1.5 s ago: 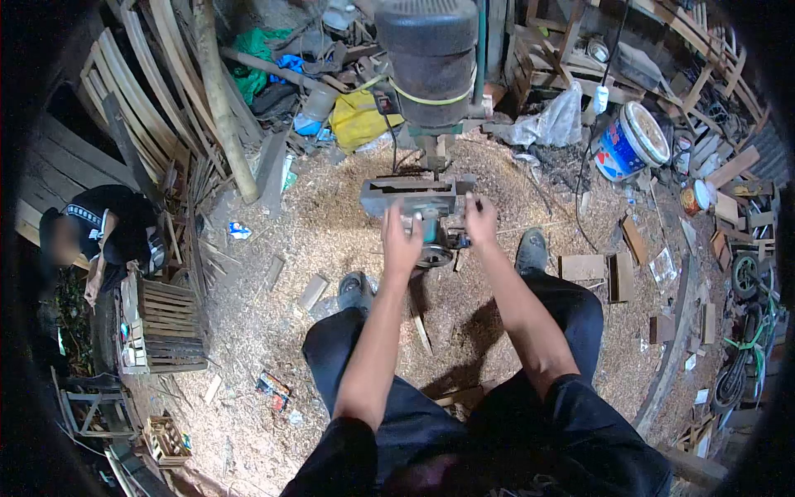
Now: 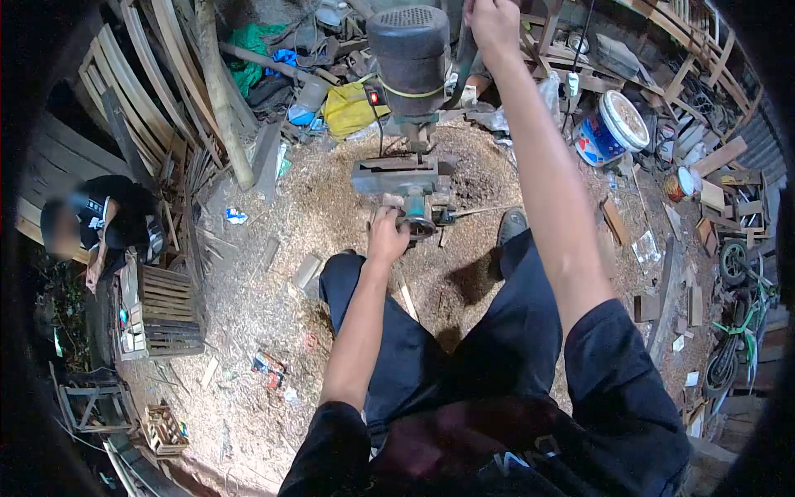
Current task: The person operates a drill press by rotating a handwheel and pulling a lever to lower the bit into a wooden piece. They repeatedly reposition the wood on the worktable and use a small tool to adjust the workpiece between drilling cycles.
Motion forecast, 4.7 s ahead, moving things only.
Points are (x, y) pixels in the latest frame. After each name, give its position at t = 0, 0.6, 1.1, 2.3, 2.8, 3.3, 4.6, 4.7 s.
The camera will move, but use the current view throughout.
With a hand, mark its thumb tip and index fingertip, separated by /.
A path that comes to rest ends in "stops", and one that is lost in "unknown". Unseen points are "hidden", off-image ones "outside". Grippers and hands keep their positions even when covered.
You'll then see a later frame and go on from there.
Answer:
green drill press feed lever: (466, 56) (462, 155) (469, 56) (468, 62) (471, 122) (470, 48) stops
left hand: (404, 222)/(400, 211) (410, 233)/(405, 228) (410, 233)/(409, 228) (383, 246)/(381, 241) (387, 254)/(382, 252) (399, 249)/(385, 232) (410, 273)/(379, 247) (405, 274)/(376, 249)
right hand: outside/(465, 7) (464, 189)/(464, 211) (469, 18)/(470, 37) (456, 93)/(467, 81) (462, 129)/(475, 125) outside/(457, 3) (482, 8)/outside outside

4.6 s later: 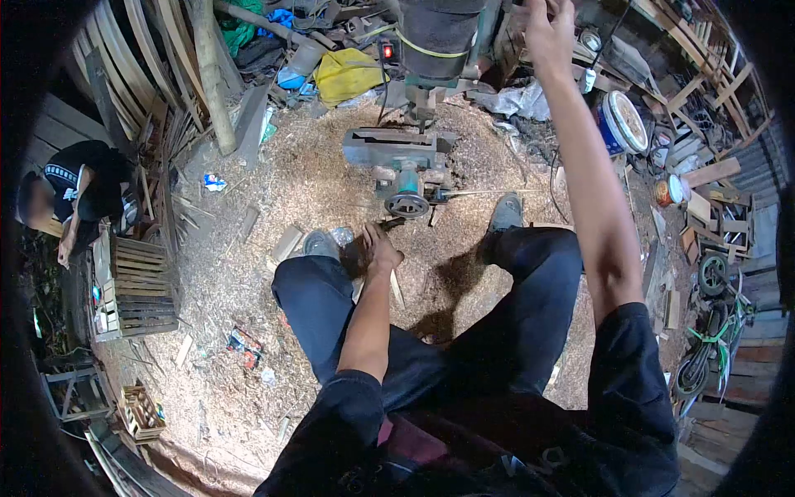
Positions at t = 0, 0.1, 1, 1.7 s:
green drill press feed lever: (509, 27) (502, 23) (488, 28) (478, 141)
left hand: (401, 254)/(370, 223) (395, 253)/(366, 225) (385, 232)/(370, 223) (400, 232)/(379, 216)
right hand: outside outside outside (480, 198)/(474, 195)

